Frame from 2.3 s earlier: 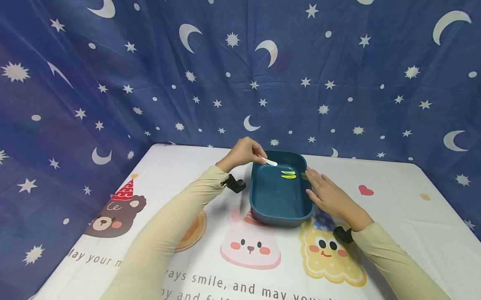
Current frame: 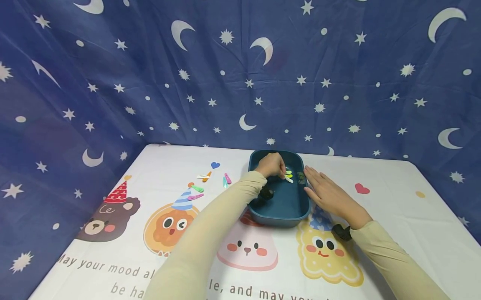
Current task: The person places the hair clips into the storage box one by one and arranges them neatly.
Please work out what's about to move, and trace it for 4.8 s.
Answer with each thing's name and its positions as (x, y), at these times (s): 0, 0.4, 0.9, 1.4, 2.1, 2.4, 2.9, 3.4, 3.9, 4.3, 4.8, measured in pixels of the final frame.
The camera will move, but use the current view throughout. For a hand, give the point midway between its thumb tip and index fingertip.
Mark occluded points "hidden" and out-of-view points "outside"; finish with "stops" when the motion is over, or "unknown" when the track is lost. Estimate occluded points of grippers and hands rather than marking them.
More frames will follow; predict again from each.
left hand: (284, 176) (281, 178) (277, 179) (277, 179) (276, 171) (269, 166) (248, 168) (226, 180) (207, 191) (202, 196) (200, 196)

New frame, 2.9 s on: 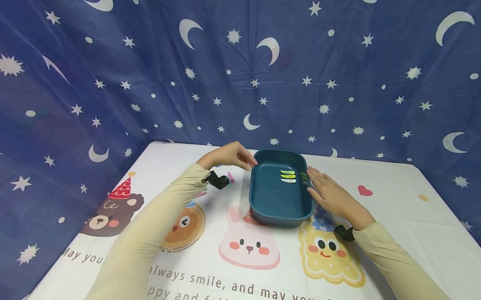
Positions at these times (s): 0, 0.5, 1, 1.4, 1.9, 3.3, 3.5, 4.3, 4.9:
left hand: (252, 167) (230, 178) (210, 190) (206, 194) (203, 194) (198, 194) (198, 195) (195, 193) (200, 189)

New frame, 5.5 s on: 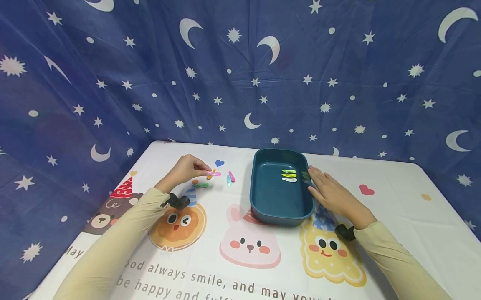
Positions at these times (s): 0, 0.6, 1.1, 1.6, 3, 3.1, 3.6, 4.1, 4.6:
pink hair clip: (215, 173) (236, 162) (256, 161) (276, 162) (294, 178) (294, 180) (292, 183) stops
left hand: (209, 173) (231, 162) (250, 160) (270, 161) (288, 176) (289, 177) (287, 181) (285, 182) (283, 184)

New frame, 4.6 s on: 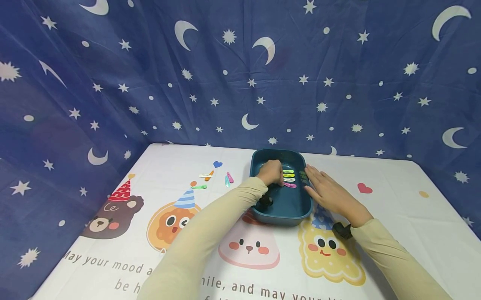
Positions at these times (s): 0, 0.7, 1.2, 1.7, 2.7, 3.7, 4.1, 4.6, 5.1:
left hand: (281, 184) (280, 183) (279, 182) (278, 181) (282, 173) (262, 167) (245, 165) (231, 172) (226, 177)

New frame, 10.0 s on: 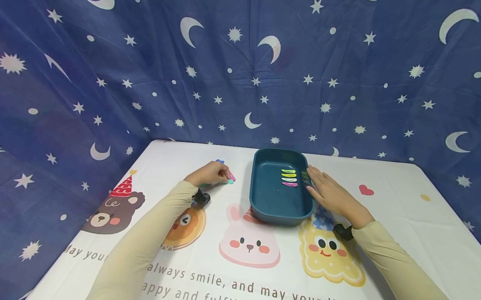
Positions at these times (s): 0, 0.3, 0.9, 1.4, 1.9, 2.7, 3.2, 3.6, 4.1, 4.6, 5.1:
light blue hair clip: (229, 182) (228, 181) (226, 182) (226, 183) (226, 182) (225, 181) (225, 182) (226, 178) (232, 169) (244, 163) (267, 165)
left hand: (227, 181) (225, 184) (223, 184) (223, 184) (222, 183) (219, 182) (219, 180) (221, 177) (225, 168) (237, 163) (259, 164)

